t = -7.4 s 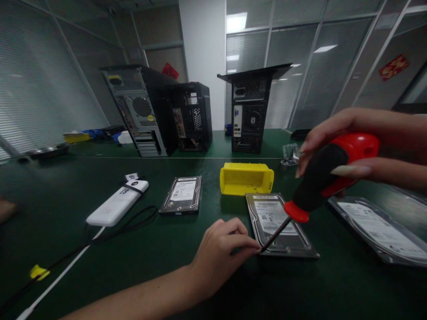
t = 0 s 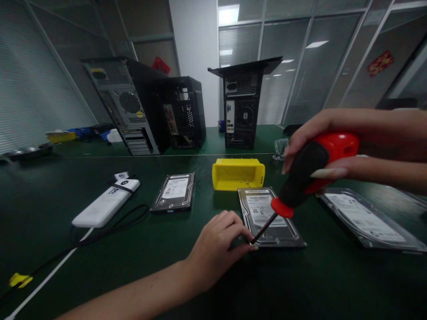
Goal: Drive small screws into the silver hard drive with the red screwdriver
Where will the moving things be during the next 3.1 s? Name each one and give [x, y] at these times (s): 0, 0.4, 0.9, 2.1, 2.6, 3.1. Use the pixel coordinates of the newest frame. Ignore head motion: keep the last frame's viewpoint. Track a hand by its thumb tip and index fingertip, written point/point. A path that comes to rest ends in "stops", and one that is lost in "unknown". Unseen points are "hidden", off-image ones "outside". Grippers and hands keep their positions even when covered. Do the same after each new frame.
red and black screwdriver: [305, 174] hidden hidden [260, 177] [265, 179] [265, 179]
left hand: [251, 248]/[250, 240] [257, 250]/[253, 242] [258, 250]/[255, 243] stops

